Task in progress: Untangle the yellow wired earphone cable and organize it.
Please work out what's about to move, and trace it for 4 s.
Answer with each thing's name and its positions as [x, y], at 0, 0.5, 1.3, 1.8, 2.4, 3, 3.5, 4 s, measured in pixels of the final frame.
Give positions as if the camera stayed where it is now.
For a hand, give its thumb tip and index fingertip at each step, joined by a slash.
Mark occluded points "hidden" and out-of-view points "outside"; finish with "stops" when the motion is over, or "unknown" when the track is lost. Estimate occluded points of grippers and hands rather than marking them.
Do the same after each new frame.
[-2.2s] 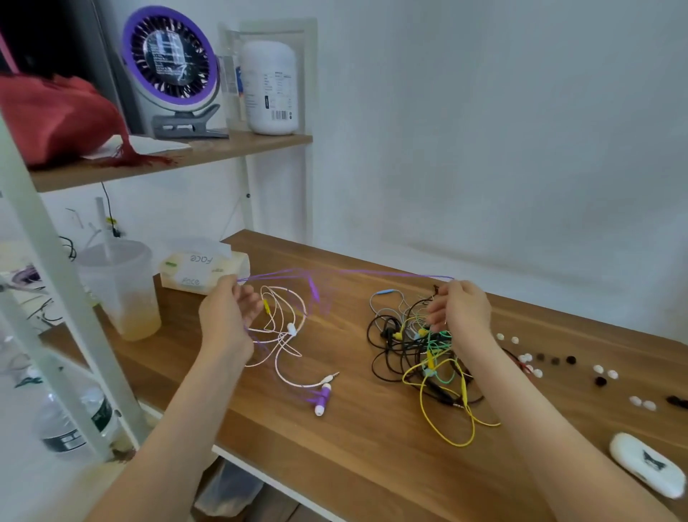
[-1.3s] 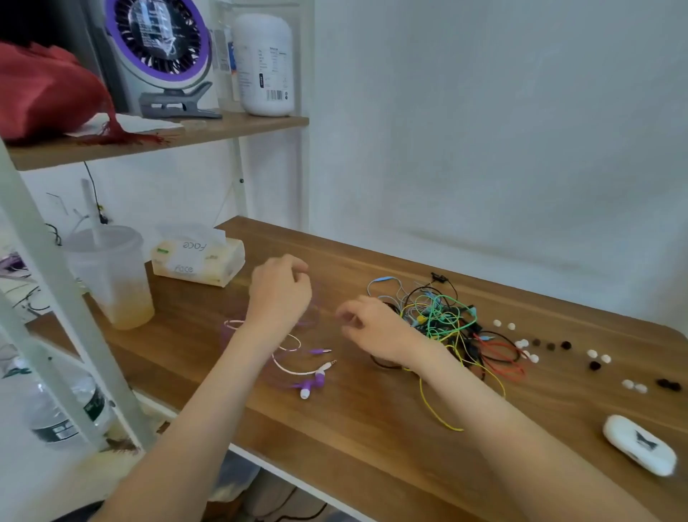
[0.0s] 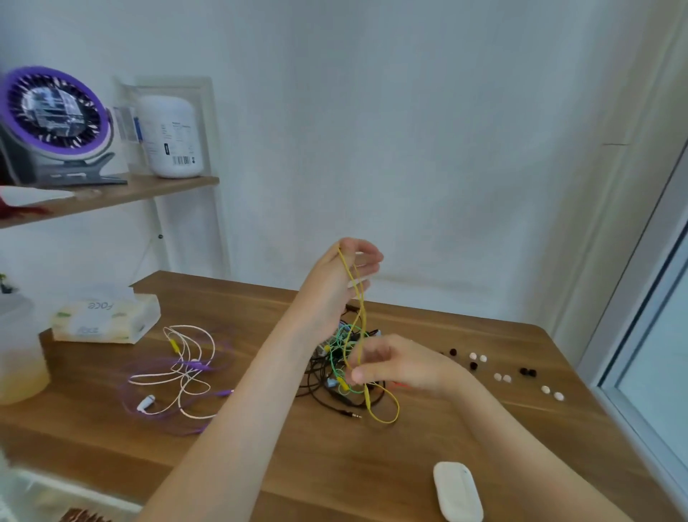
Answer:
yellow wired earphones: [361, 334] [355, 339] [337, 293] [271, 277] [278, 306] [270, 293] [294, 320] [316, 318]
tangled bundle of black, blue and red earphones: [342, 366] [342, 366] [341, 372] [333, 369] [333, 379] [333, 374] [336, 367] [336, 367]
left hand: [354, 236]/[375, 256] [355, 319]/[348, 333] [340, 257]/[349, 286] [268, 242]/[283, 267] [277, 277]/[284, 296] [293, 269]/[288, 281] [323, 317]/[308, 331] [336, 309]/[329, 324]
right hand: [344, 375]/[350, 374] [410, 318]/[413, 336] [339, 336]/[321, 318] [308, 325]/[305, 312] [313, 333]/[308, 331] [303, 320]/[290, 345] [324, 311]/[320, 321] [348, 330]/[341, 324]

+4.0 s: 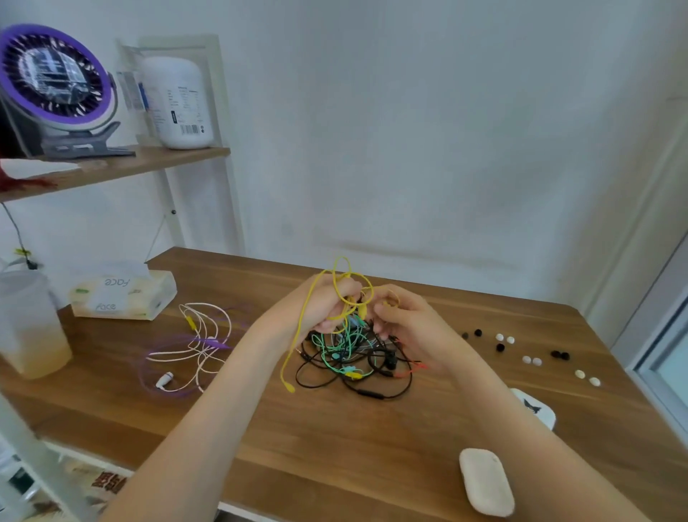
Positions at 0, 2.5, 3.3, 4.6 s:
yellow wired earphones: [339, 299] [397, 398] [407, 398] [419, 398]
translucent white ear tip: [536, 362] hidden [462, 349] [454, 353]
left hand: [358, 289]/[351, 305] [434, 370]/[411, 387] [437, 344]/[448, 353] [442, 348]/[450, 354]
right hand: [370, 310]/[362, 304] [459, 362]/[454, 362] [463, 353]/[457, 349] [454, 352]/[444, 361]

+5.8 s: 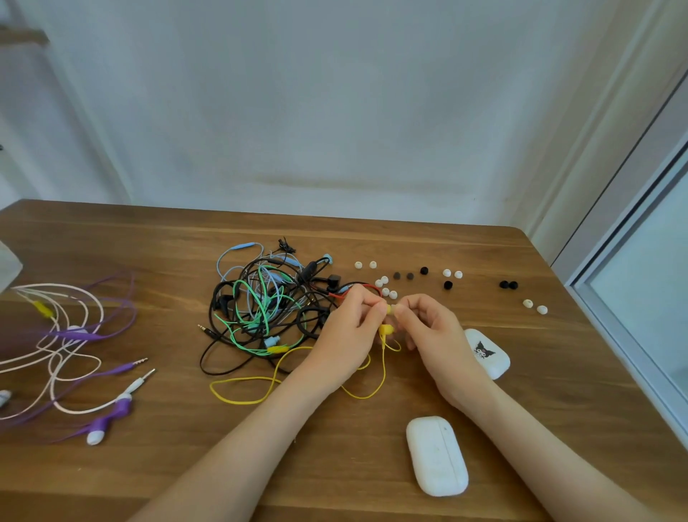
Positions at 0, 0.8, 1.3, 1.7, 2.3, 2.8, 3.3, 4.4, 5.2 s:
yellow wired earphones: [363, 368] [357, 357] [357, 358] [354, 363] [356, 345] [362, 351] [365, 346] stops
left hand: [384, 302]/[387, 307] [382, 287]/[385, 287] [360, 271]/[372, 280] [352, 275]/[351, 272] [361, 276]/[361, 294] [386, 298]/[391, 318] [379, 293]/[388, 309] [388, 302]/[392, 297] [383, 307]/[397, 301]
right hand: [396, 304]/[389, 311] [407, 326]/[397, 313] [382, 324]/[372, 318] [401, 336]/[387, 345] [367, 366]/[355, 358] [387, 320]/[382, 322] [401, 309]/[400, 300] [389, 313]/[386, 309] [405, 300]/[395, 299]

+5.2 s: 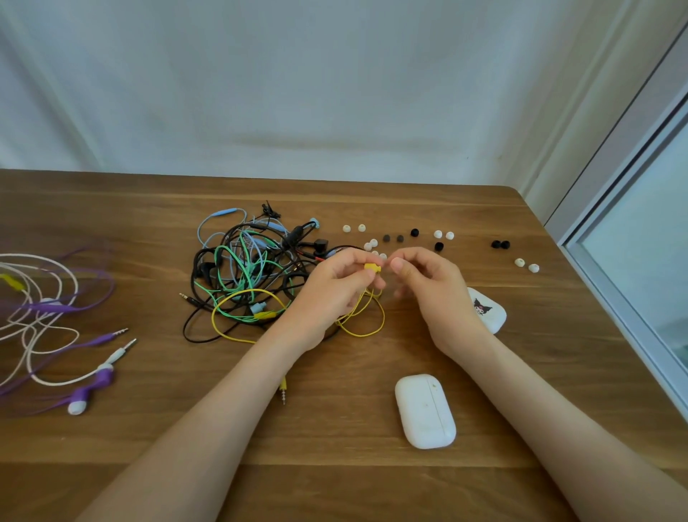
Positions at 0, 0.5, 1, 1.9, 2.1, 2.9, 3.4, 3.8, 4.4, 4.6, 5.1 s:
yellow wired earphones: [357, 310] [358, 307] [357, 306] [357, 311] [357, 311] [357, 309] [306, 290] [152, 309] [54, 352] [57, 331] [23, 327]
translucent white ear tip: [388, 264] [386, 266] [383, 266] [380, 271] [379, 272] [356, 240] [334, 210] [163, 199] hidden hidden hidden
left hand: [371, 269]/[386, 262] [375, 268]/[384, 260] [372, 267]/[382, 262] [373, 271]/[378, 273] [375, 270]/[378, 273] [367, 273]/[386, 267] [331, 209]/[339, 222] [164, 144]/[175, 208] [33, 274]/[39, 272] [59, 291]/[70, 280] [84, 294]/[46, 284]
right hand: [394, 261]/[384, 260] [388, 265]/[380, 265] [385, 265]/[377, 267] [384, 267]/[376, 273] [382, 266]/[378, 271] [375, 270]/[378, 266] [326, 334]/[321, 262] [201, 311]/[194, 291] [166, 349]/[172, 329] [131, 323]/[141, 323] [139, 302]/[145, 277]

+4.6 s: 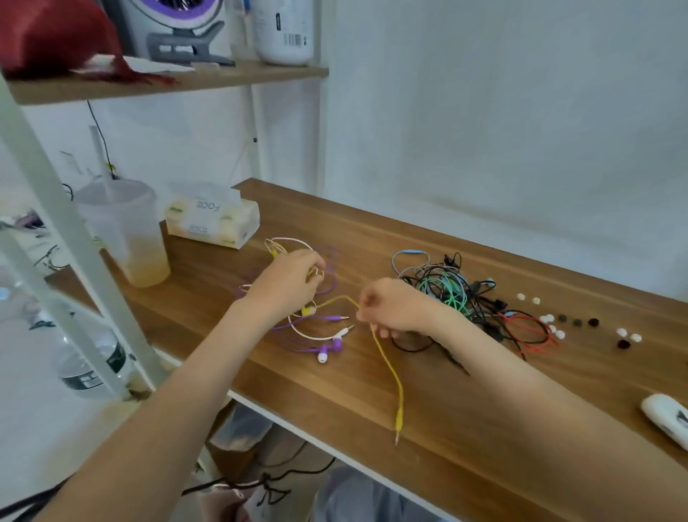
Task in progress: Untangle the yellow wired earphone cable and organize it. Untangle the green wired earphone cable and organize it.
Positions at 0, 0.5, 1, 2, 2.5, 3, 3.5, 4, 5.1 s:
yellow wired earphones: [339, 301] [322, 291] [293, 292] stops
green wired earphones: [443, 288] [443, 288] [443, 288] [443, 288] [464, 342] [469, 315] [446, 312] [466, 281] [526, 178]
tangled bundle of black, blue and red earphones: [460, 303] [460, 303] [456, 313] [500, 330] [462, 347] [469, 347] [471, 339] [477, 336] [477, 336]
left hand: [320, 274]/[323, 269] [340, 282]/[311, 267] [403, 315]/[421, 305] [493, 205]/[501, 218] [495, 385]/[475, 307] [488, 305]/[476, 267] [477, 277]/[471, 278] [503, 202]/[522, 223] [527, 173]/[536, 207]
right hand: [359, 313]/[364, 315] [367, 300]/[370, 283] [437, 328]/[428, 325] [478, 285]/[470, 250] [494, 339]/[497, 319] [498, 318]/[509, 334] [514, 281]/[516, 276] [495, 244]/[505, 249] [524, 154]/[549, 130]

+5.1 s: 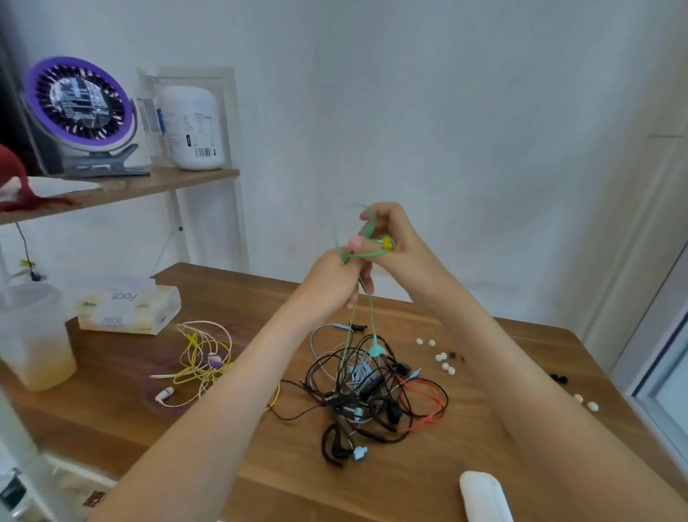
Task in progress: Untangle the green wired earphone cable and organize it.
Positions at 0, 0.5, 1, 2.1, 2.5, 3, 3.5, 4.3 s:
green wired earphones: [363, 253] [342, 244] [417, 367] [392, 425] [397, 430] stops
white silicone ear tip: [451, 370] hidden hidden hidden [452, 360] [447, 356] stops
left hand: [365, 248]/[373, 273] [352, 193]/[361, 225] [437, 361]/[430, 365] [431, 359]/[440, 368] [426, 356]/[439, 361] [433, 364]/[439, 364] [431, 367]/[440, 370] [433, 367]/[439, 371]
right hand: [347, 239]/[362, 222] [376, 322]/[373, 339] [462, 392]/[452, 387] [456, 370]/[443, 361] [455, 377]/[455, 375] [446, 367]/[440, 365] [441, 367]/[436, 370] [442, 363]/[431, 371]

